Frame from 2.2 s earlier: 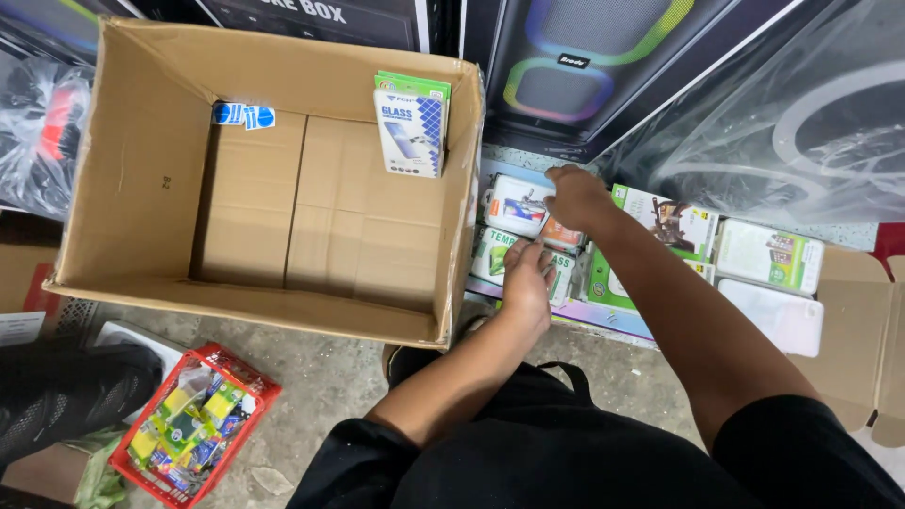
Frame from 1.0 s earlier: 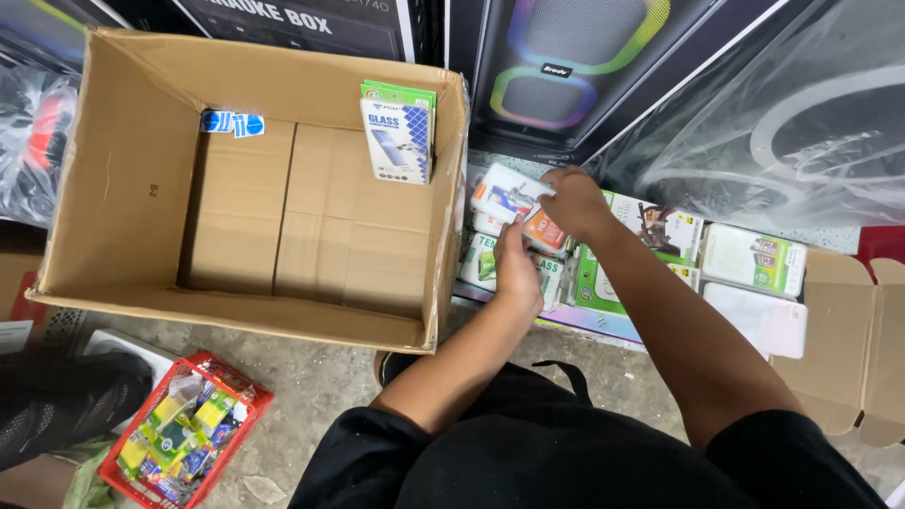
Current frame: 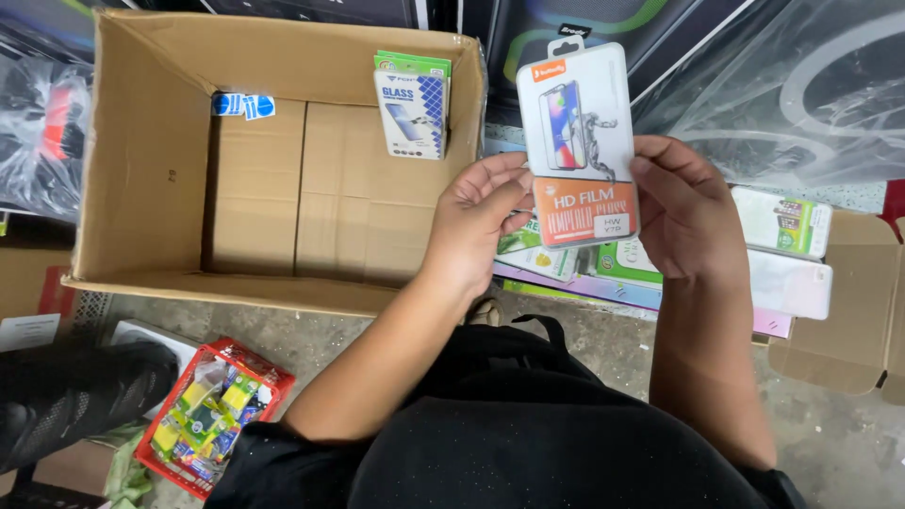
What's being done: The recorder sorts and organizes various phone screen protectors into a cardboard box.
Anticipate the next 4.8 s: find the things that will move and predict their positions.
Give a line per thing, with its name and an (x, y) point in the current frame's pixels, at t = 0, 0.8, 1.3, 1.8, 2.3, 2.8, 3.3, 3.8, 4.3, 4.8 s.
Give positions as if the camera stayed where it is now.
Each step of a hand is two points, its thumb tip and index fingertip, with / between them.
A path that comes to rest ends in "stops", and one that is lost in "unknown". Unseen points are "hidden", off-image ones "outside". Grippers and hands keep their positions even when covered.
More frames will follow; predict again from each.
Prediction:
white and orange screen protector pack with phone picture: (577, 146) (447, 131) (424, 144) (453, 132) (444, 137) (401, 133) (373, 99) (388, 109) (409, 117) (418, 122)
left hand: (521, 178)/(525, 160) (426, 167)/(437, 149) (400, 155)/(420, 146) (399, 159)/(422, 150) (401, 165)/(413, 150) (391, 166)/(387, 155) (340, 134)/(352, 124) (352, 118)/(352, 108) (385, 125)/(388, 116) (394, 129)/(395, 122)
right hand: (643, 161)/(624, 146) (479, 187)/(506, 143) (458, 206)/(446, 180) (505, 197)/(495, 185) (507, 202)/(508, 194) (416, 206)/(404, 175) (414, 142)/(417, 126) (416, 102)/(420, 80) (433, 100)/(426, 85) (447, 110)/(445, 102)

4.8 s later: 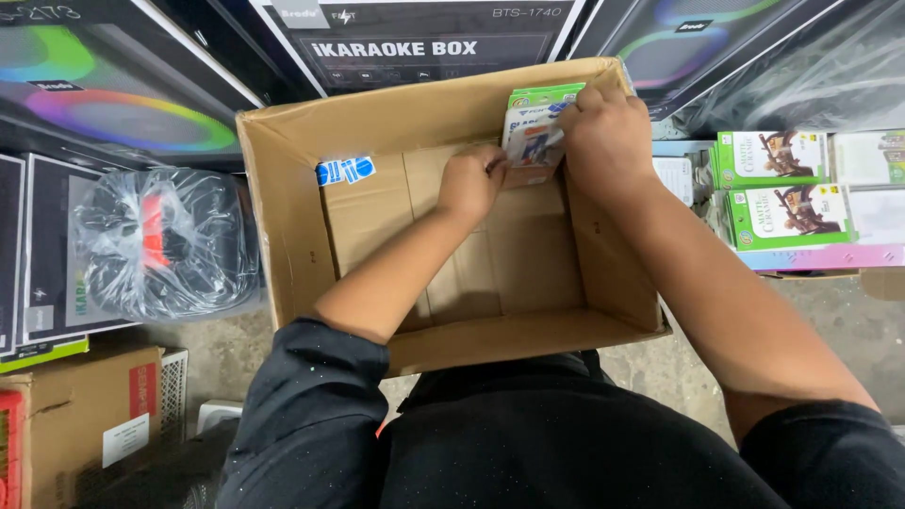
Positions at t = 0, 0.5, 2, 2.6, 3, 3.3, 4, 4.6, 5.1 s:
white and orange screen protector pack with phone picture: (534, 151) (533, 146) (542, 134) stops
white HD film tempered glass pack with orange lettering: (670, 180) (670, 180) (670, 180) (643, 192) (651, 195) (652, 194) (748, 138) (827, 139) (748, 145)
left hand: (505, 164)/(505, 156) (505, 159)/(500, 158) (725, 241)/(698, 212) (651, 229)/(629, 218) (644, 223)/(638, 214) (645, 218)/(637, 208) (720, 188)/(687, 172) (749, 191)/(754, 165) (684, 190)/(689, 167)
right hand: (577, 134)/(573, 128) (574, 129)/(573, 124) (681, 164)/(672, 159) (648, 183)/(643, 158) (653, 182)/(647, 169) (652, 174)/(646, 168) (767, 141)/(764, 130) (851, 164)/(851, 152) (810, 177)/(811, 168)

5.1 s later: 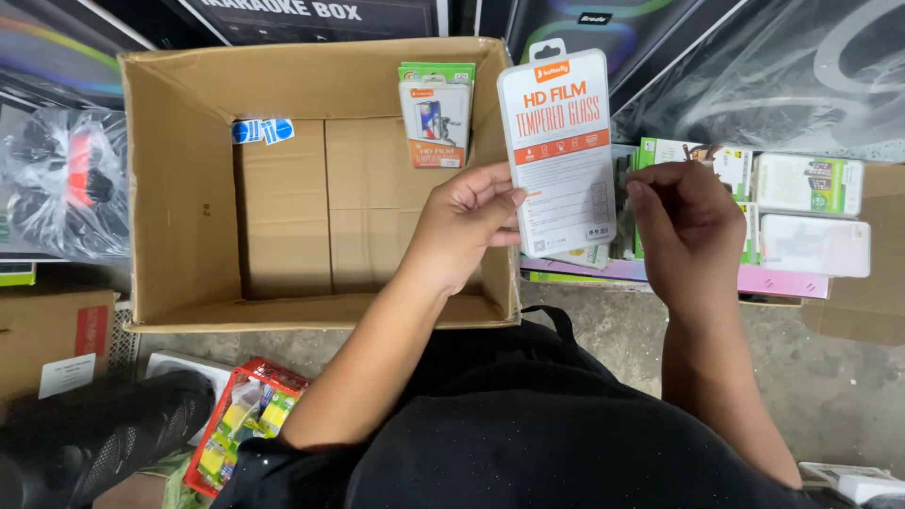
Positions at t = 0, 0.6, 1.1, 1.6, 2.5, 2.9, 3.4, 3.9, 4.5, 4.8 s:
white HD film tempered glass pack with orange lettering: (559, 153) (545, 173) (557, 155) (524, 161) (429, 138) (434, 141) (439, 141) (441, 139) (432, 134) (424, 133)
left hand: (517, 194)/(530, 171) (508, 196)/(513, 185) (501, 199)/(510, 179) (473, 199)/(481, 182) (377, 156)/(379, 140) (392, 152)/(386, 151) (398, 146)/(396, 144) (399, 146)/(395, 145) (401, 126)/(400, 129) (469, 157)/(475, 136)
right hand: (636, 192)/(637, 183) (568, 248)/(556, 218) (610, 225)/(609, 218) (570, 228)/(566, 212) (441, 112)/(435, 98) (434, 116)/(435, 112) (459, 115)/(454, 115) (452, 107)/(456, 109) (543, 90)/(544, 88) (589, 112)/(585, 113)

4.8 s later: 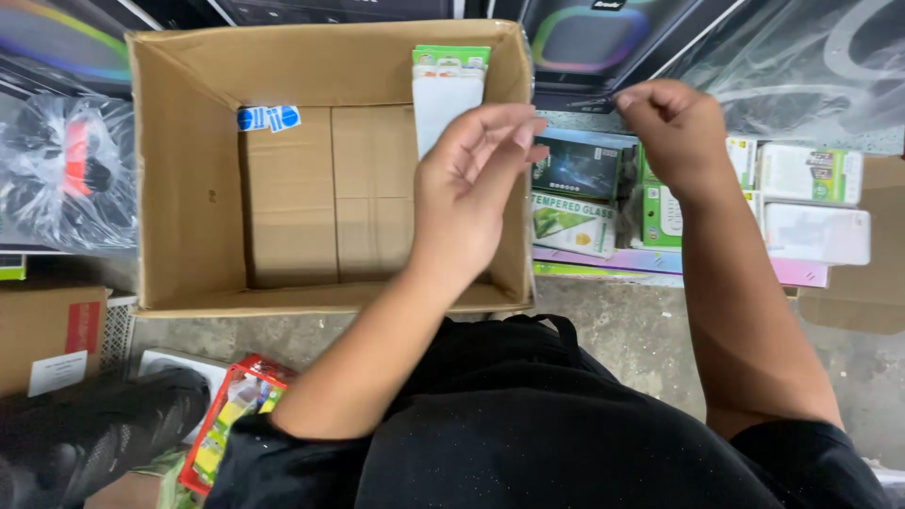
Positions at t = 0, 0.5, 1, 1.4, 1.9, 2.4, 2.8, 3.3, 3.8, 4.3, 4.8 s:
black and green glass screen protector box: (577, 167) (577, 167) (588, 173) (587, 175) (585, 168) (611, 119) (707, 81) (680, 69) (560, 85) (491, 75) (461, 82)
left hand: (523, 142)/(530, 120) (632, 219)/(615, 185) (575, 211)/(570, 200) (570, 199)/(572, 198) (560, 196)/(560, 194) (596, 178)/(582, 167) (654, 164)/(655, 138) (593, 179)/(595, 127) (517, 194)/(517, 141) (513, 211)/(506, 144) (493, 201)/(487, 136)
right hand: (627, 100)/(623, 101) (609, 124)/(600, 117) (583, 159)/(580, 124) (584, 171)/(580, 144) (585, 145)/(571, 140) (626, 107)/(613, 106) (717, 92)/(701, 85) (724, 105)/(709, 87) (598, 139)/(606, 111) (507, 161)/(523, 128) (510, 145)/(518, 129)

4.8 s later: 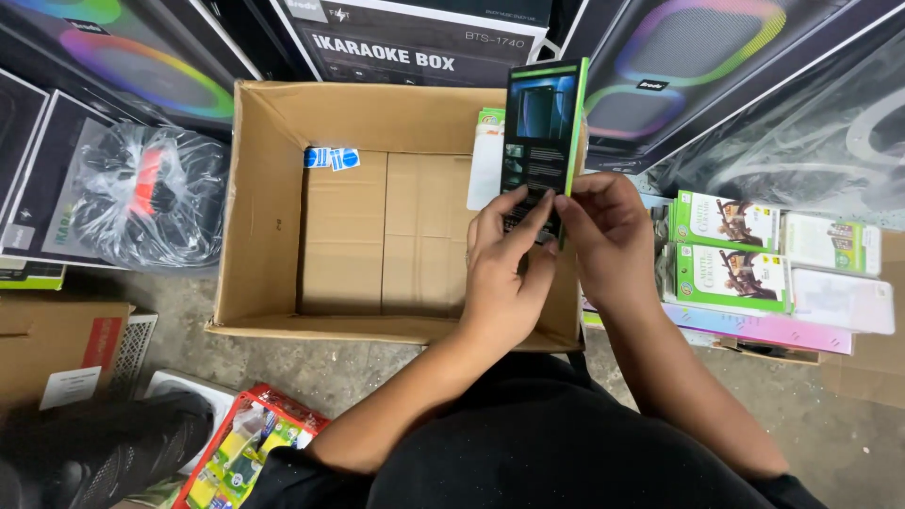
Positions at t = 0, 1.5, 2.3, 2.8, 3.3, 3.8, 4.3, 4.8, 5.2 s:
black and green glass screen protector box: (540, 153) (525, 140) (500, 163) (505, 178) stops
left hand: (548, 251)/(549, 195) (508, 227)/(501, 202) (466, 190)/(460, 190) (474, 195)/(470, 193) (472, 193)/(475, 192) (463, 169)/(458, 174) (636, 181)/(643, 179) (630, 240)/(626, 231) (596, 241)/(597, 238)
right hand: (563, 203)/(571, 190) (513, 166)/(535, 153) (539, 137)/(542, 120) (545, 158)/(549, 159) (554, 153)/(552, 157) (571, 133)/(580, 129) (683, 146)/(679, 138) (629, 193)/(616, 184) (615, 209)/(602, 193)

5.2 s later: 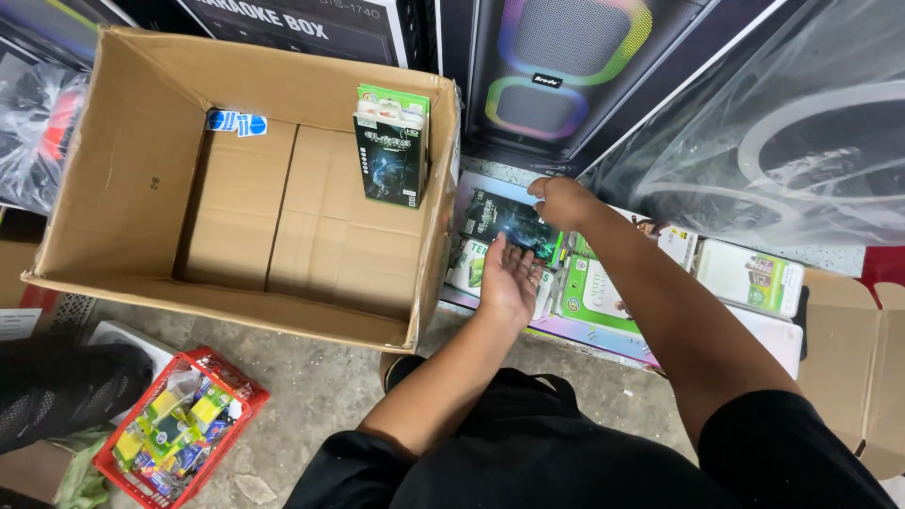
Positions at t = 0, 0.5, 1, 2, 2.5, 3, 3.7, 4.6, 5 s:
black and green glass screen protector box: (512, 228) (512, 229) (514, 226) (544, 186) (515, 186) (437, 182) (424, 172) (300, 133) (290, 111)
left hand: (499, 237)/(514, 235) (496, 226)/(513, 230) (489, 229)/(504, 235) (524, 231)/(529, 219) (503, 228)/(506, 217) (467, 220)/(467, 202) (428, 215)/(441, 200) (375, 178)/(366, 162) (332, 138)/(332, 112)
right hand: (537, 208)/(528, 191) (531, 217)/(529, 196) (531, 211)/(528, 198) (588, 190)/(579, 179) (552, 231)/(579, 184) (509, 252)/(506, 221) (506, 246)/(496, 234) (392, 210)/(387, 185) (378, 174)/(380, 163)

